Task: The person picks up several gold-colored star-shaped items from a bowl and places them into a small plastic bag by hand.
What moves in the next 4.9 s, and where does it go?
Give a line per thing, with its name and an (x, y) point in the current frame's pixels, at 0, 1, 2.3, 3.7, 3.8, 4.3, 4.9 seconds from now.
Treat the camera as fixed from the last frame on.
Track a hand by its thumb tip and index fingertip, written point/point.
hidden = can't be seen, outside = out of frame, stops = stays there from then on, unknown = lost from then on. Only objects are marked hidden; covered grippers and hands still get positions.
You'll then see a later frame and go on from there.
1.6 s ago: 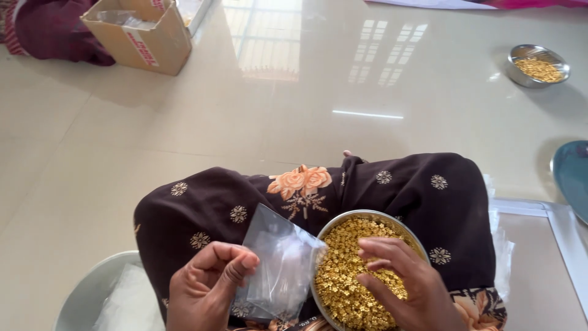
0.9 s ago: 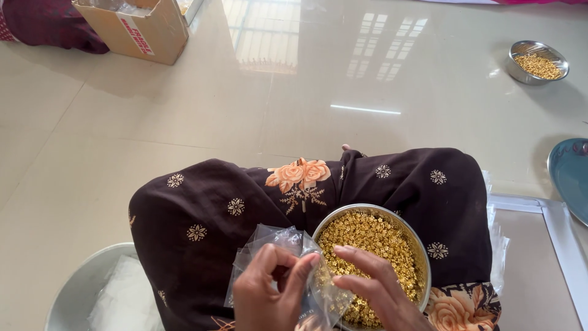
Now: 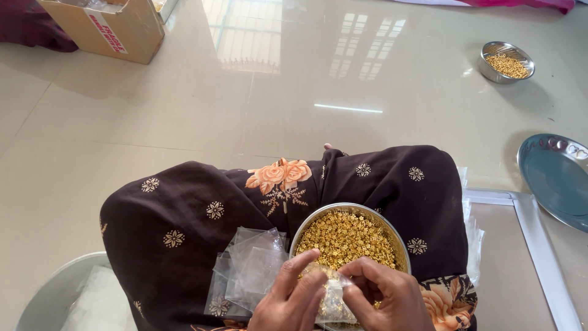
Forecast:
small clear plastic bag: (334, 300) (306, 289) (337, 299) (340, 297) (340, 297) (344, 297) (355, 297)
handful of gold star-shaped pieces: hidden hidden (359, 257) (366, 256) (367, 256) (368, 263) (389, 271)
left hand: (325, 296)/(319, 278) (274, 282)/(289, 258) (314, 285)/(327, 266) (319, 282)/(330, 263) (319, 281)/(330, 262) (321, 285)/(330, 260) (333, 280)/(337, 264)
right hand: (347, 286)/(342, 273) (354, 267)/(346, 255) (366, 259)/(354, 245) (380, 252)/(359, 240) (378, 249)/(360, 241) (374, 262)/(361, 249) (380, 274)/(371, 268)

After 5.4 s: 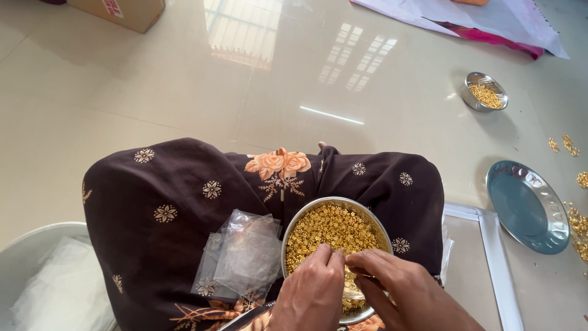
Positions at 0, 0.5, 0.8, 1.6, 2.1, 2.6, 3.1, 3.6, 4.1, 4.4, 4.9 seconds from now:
small clear plastic bag: (351, 287) (355, 279) (432, 246) hidden hidden hidden hidden hidden hidden hidden hidden
small clear plastic bag: hidden hidden hidden hidden (264, 250) (257, 248) (318, 261) (328, 275) (317, 254) (316, 248) (322, 256)
handful of gold star-shaped pieces: (371, 273) (355, 283) (428, 254) hidden hidden hidden hidden hidden hidden hidden hidden
left hand: (332, 271)/(336, 252) (339, 268)/(342, 259) (339, 259)/(330, 233) (298, 232)/(295, 215) (265, 260)/(239, 230) (232, 241)/(227, 227) (297, 251)/(300, 257) (318, 262)/(305, 260) (325, 260)/(311, 225) (326, 257)/(313, 230) (320, 267)/(321, 264)
right hand: (359, 287)/(352, 263) (358, 299)/(372, 292) (462, 276)/(464, 253) (450, 284)/(459, 266) (447, 232)/(449, 217) (383, 245)/(379, 231) (344, 262)/(332, 241) (350, 272)/(347, 250) (335, 281)/(331, 259) (318, 297)/(325, 261) (333, 286)/(332, 255)

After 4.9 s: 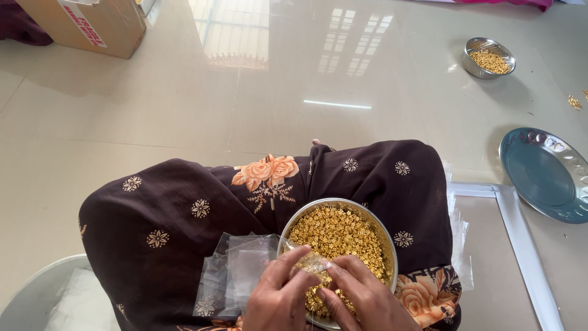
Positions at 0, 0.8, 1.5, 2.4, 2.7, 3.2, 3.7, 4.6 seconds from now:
small clear plastic bag: (309, 265) (312, 274) (316, 274) (317, 275) (317, 277) (318, 277) (317, 275) (307, 276)
left hand: (306, 277)/(309, 272) (297, 279)/(309, 256) (304, 280)/(312, 258) (306, 279)/(314, 257) (306, 280)/(314, 257) (307, 282)/(316, 256) (304, 277)/(312, 254) (296, 277)/(304, 255)
right hand: (322, 296)/(320, 262) (348, 275)/(342, 242) (359, 249)/(344, 245) (349, 267)/(338, 248) (357, 265)/(336, 250) (361, 267)/(336, 247) (355, 258)/(339, 247) (336, 269)/(337, 263)

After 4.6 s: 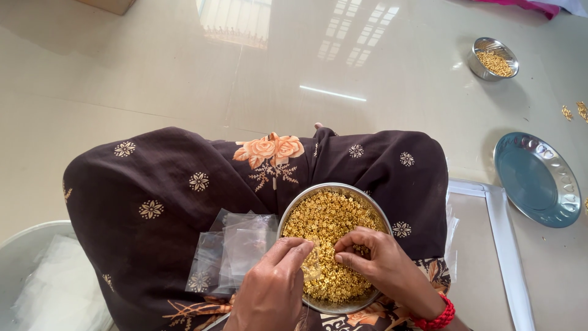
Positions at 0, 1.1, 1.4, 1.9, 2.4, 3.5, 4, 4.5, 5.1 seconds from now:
small clear plastic bag: (311, 263) (316, 264) (316, 264) (342, 274) (344, 274) (475, 251) hidden hidden hidden
handful of gold star-shaped pieces: (359, 250) (358, 248) (359, 251) (360, 256) (353, 261) (474, 256) hidden hidden hidden
left hand: (301, 263)/(309, 242) (303, 264)/(313, 242) (303, 265)/(314, 242) (329, 265)/(332, 242) (334, 265)/(337, 243) (282, 238)/(285, 217) (242, 231)/(244, 214) (249, 245)/(223, 218) (250, 242)/(239, 247)
right hand: (338, 259)/(338, 252) (334, 256)/(336, 252) (345, 252)/(342, 253) (355, 264)/(351, 261) (351, 273)/(351, 256) (500, 260)/(498, 235) (459, 282)/(462, 268) (423, 227)/(421, 211) (349, 251)/(343, 230)

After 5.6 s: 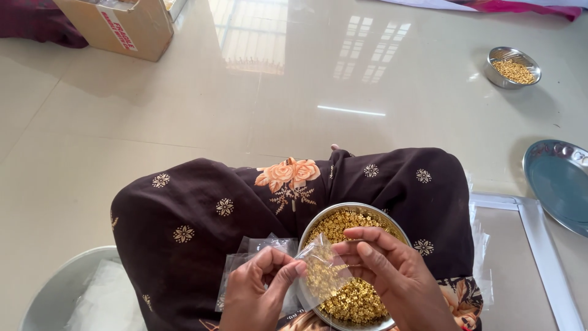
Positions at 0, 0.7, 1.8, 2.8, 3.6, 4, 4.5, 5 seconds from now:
small clear plastic bag: (323, 269) (334, 265) (342, 271) (340, 275) (342, 278) (340, 272) (334, 282) (338, 284)
left hand: (303, 264)/(299, 269) (318, 273)/(322, 262) (335, 283)/(321, 270) (335, 277)/(326, 256) (338, 271)/(335, 262) (334, 273)/(331, 268) (334, 274)/(318, 275) (337, 279)/(319, 279)
right hand: (355, 253)/(344, 239) (361, 253)/(355, 239) (353, 256)/(349, 256) (352, 259)/(353, 241) (352, 257)/(353, 235) (352, 260)/(355, 237) (342, 281)/(342, 259) (346, 292)/(345, 273)

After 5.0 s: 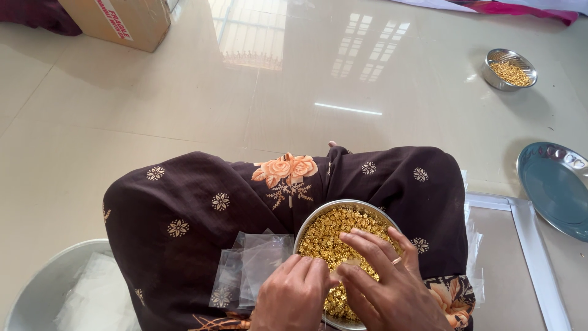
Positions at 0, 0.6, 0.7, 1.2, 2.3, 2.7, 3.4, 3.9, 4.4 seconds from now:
handful of gold star-shaped pieces: hidden hidden hidden hidden hidden (363, 257) (360, 263) (363, 259) (377, 261)
left hand: (335, 277)/(316, 277) (333, 269)/(329, 265) (332, 268)/(327, 265) (331, 282)/(338, 276) (323, 273)/(330, 254) stops
right hand: (344, 289)/(343, 270) (343, 300)/(337, 272) (338, 303)/(334, 276) (343, 295)/(340, 277) (363, 255)/(356, 247) (373, 255)/(355, 243) (370, 257)/(353, 248) (376, 254)/(357, 245) (353, 269)/(354, 261)

